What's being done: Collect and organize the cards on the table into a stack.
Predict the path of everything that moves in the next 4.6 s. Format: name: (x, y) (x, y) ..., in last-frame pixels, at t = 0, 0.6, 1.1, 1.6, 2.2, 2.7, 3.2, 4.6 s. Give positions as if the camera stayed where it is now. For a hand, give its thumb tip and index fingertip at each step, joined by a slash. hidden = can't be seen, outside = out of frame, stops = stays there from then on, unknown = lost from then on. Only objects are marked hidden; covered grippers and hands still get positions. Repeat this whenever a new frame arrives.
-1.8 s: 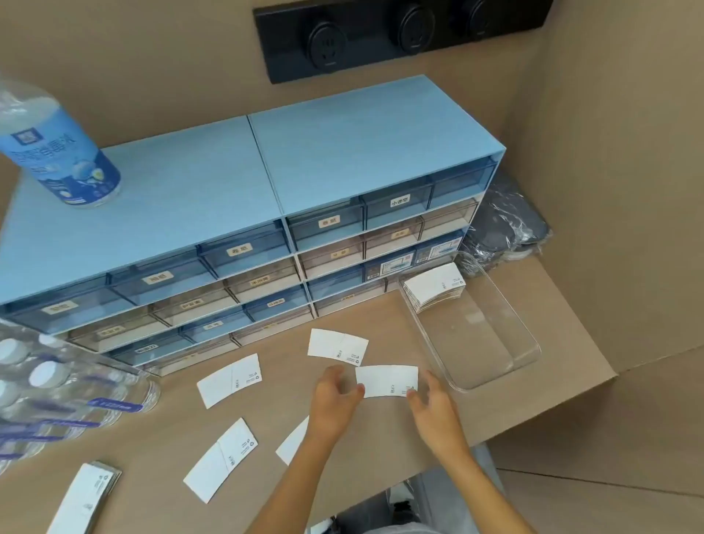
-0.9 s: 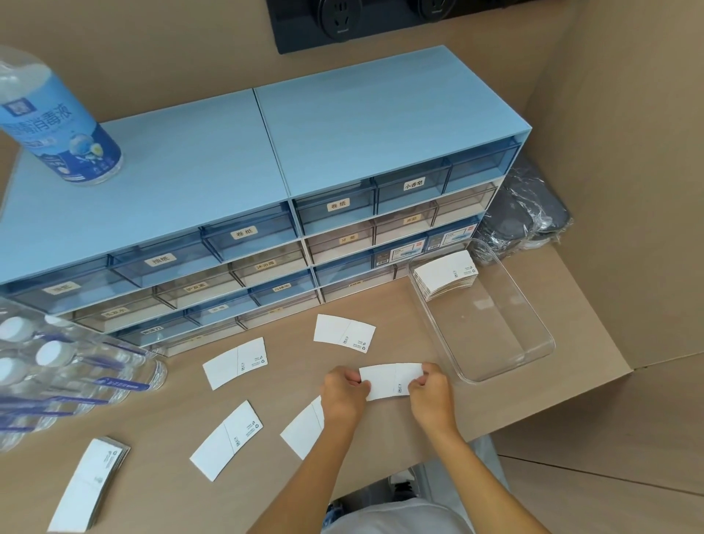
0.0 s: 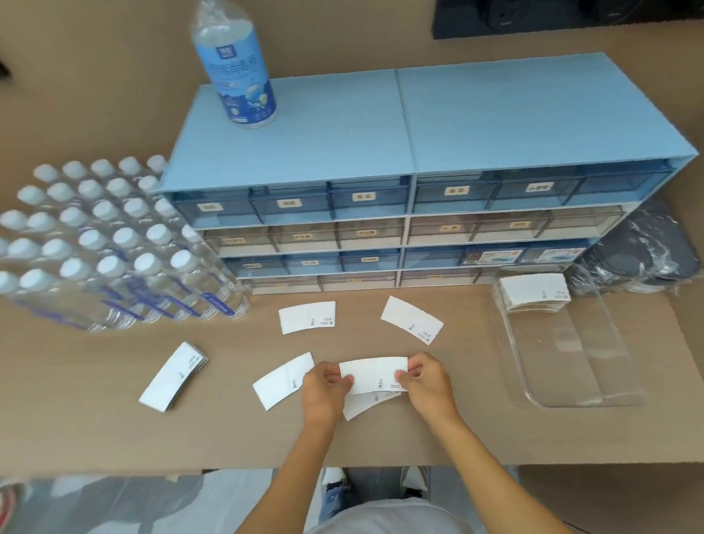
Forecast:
white card: (374, 374) (363, 383) (370, 376) (409, 340) (411, 320) (398, 332) (317, 326) (286, 345)
white card: (367, 403) (367, 403) (369, 397) (404, 353) (407, 331) (393, 344) (312, 338) (277, 361)
white card: (307, 317) (307, 317) (307, 317) (307, 317) (307, 317) (307, 317) (307, 317) (284, 329)
left hand: (349, 377)/(343, 374) (341, 389)/(334, 392) (349, 381)/(339, 378) (386, 338)/(380, 337) (390, 308)/(381, 306) (379, 327)/(369, 322) (299, 322)/(292, 332) (269, 351)/(260, 356)
right hand: (399, 374)/(405, 373) (394, 377)/(398, 378) (398, 382)/(401, 379) (422, 353)/(430, 363) (426, 334)/(431, 342) (413, 344)/(419, 345) (335, 326)/(338, 327) (302, 342)/(310, 335)

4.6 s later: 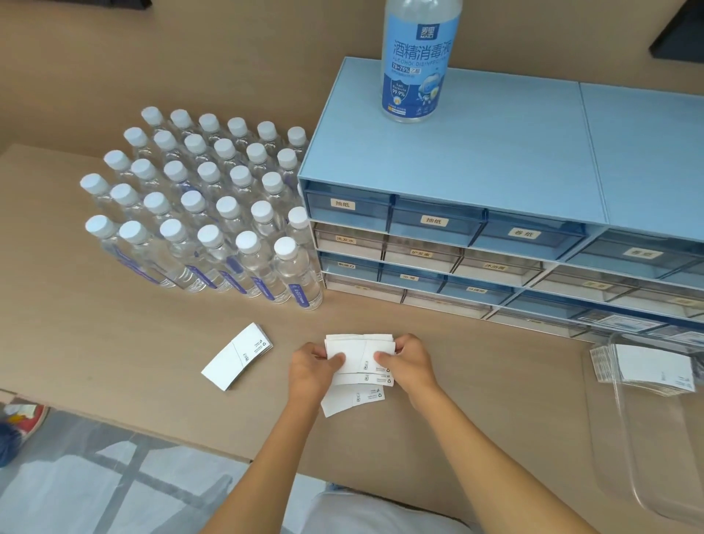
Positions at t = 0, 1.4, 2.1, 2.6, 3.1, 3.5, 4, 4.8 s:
white card: (360, 355) (413, 418) (468, 420) (465, 418) (465, 416) (467, 419) (468, 420) (462, 416)
white card: (352, 397) (414, 446) hidden hidden hidden hidden hidden hidden
left hand: (342, 356)/(331, 359) (389, 414)/(380, 416) (455, 429)/(449, 408) (449, 411)/(444, 397) (445, 402)/(430, 385) (440, 398)/(458, 403) (441, 400)/(465, 412) (453, 431)/(434, 394)
right hand: (377, 355)/(387, 351) (433, 414)/(439, 413) (512, 418)/(498, 427) (500, 417)/(485, 415) (502, 418)/(488, 405) (500, 418)/(483, 408) (502, 418)/(488, 408) (477, 424)/(486, 407)

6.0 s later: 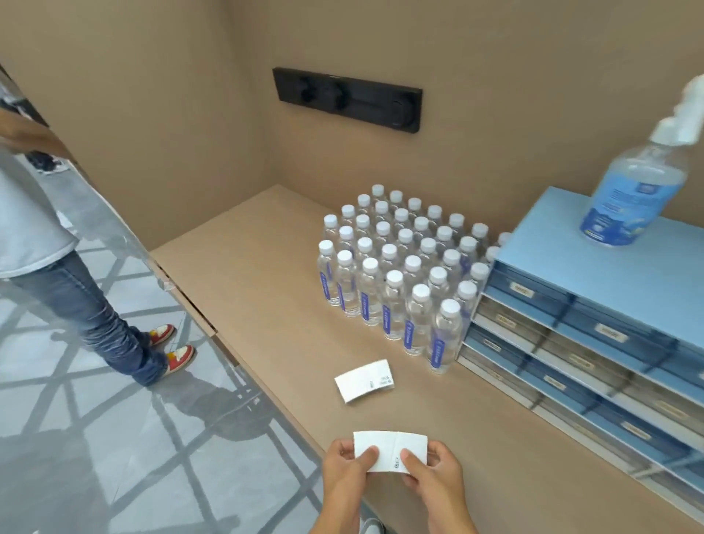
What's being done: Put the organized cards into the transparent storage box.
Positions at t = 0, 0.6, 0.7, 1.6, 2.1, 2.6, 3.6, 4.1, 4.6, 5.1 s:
white card: (389, 450) (355, 372) (356, 371) (375, 382) (490, 455) outside outside stops
stack of white cards: (364, 380) (364, 380) (364, 380) (378, 397) hidden hidden hidden hidden hidden hidden
left hand: (375, 456)/(364, 451) (343, 374)/(331, 381) (343, 372)/(330, 379) (365, 388)/(356, 387) (478, 462)/(472, 446) outside/(556, 513) (562, 517)/(533, 480) (554, 512)/(540, 484) (554, 501)/(563, 503) (552, 498)/(564, 522)
right hand: (403, 457)/(410, 449) (366, 369)/(377, 365) (365, 366)/(378, 365) (389, 376)/(394, 379) (509, 463)/(520, 466) outside outside outside outside outside

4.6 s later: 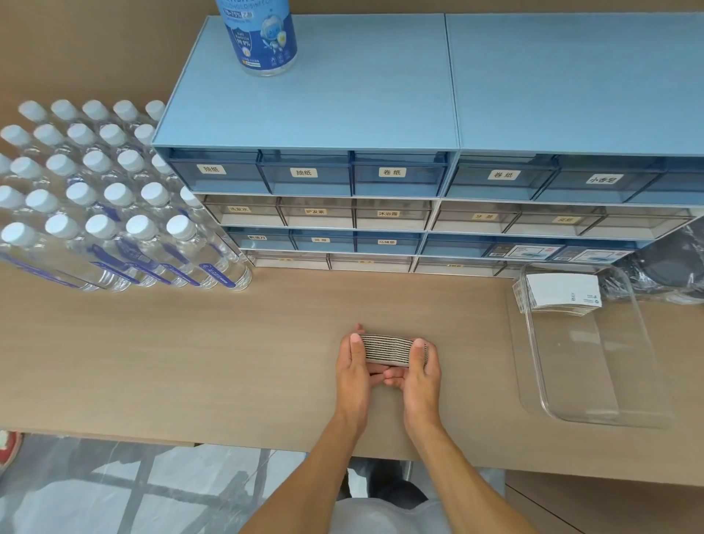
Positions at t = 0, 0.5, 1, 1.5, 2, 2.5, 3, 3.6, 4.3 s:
white card: (388, 350) (387, 352) (387, 352) (386, 352) (384, 355) (400, 348) (478, 346) (621, 332) (574, 328)
left hand: (357, 336)/(369, 329) (357, 334)/(373, 343) (357, 333)/(371, 348) (382, 348)/(375, 345) (384, 362)/(372, 347) (399, 348)/(395, 342) (469, 348)/(463, 339) (627, 340)/(606, 331) (569, 327)/(578, 345)
right hand: (415, 340)/(402, 343) (416, 342)/(404, 342) (415, 338)/(403, 342) (416, 339)/(403, 345) (401, 349)/(399, 341) (414, 347)/(411, 342) (493, 350)/(489, 344) (637, 340)/(605, 332) (577, 331)/(568, 342)

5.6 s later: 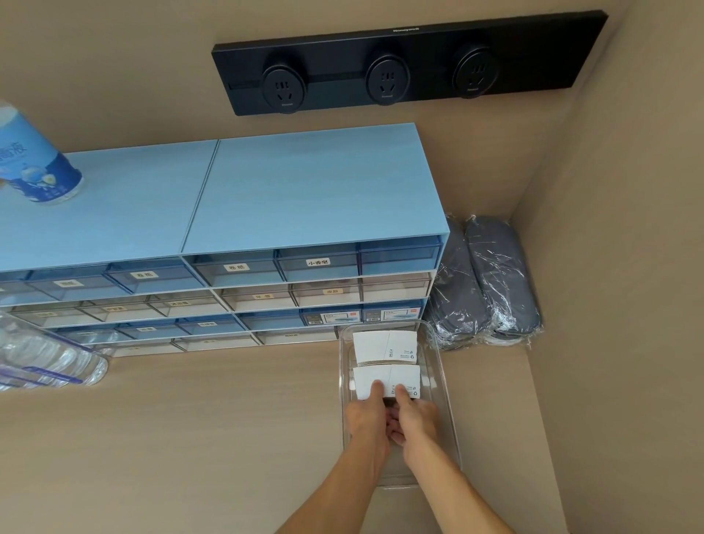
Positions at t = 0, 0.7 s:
left hand: (382, 385)/(389, 407) (356, 360)/(360, 371)
right hand: (397, 388)/(386, 405) (393, 371)/(384, 380)

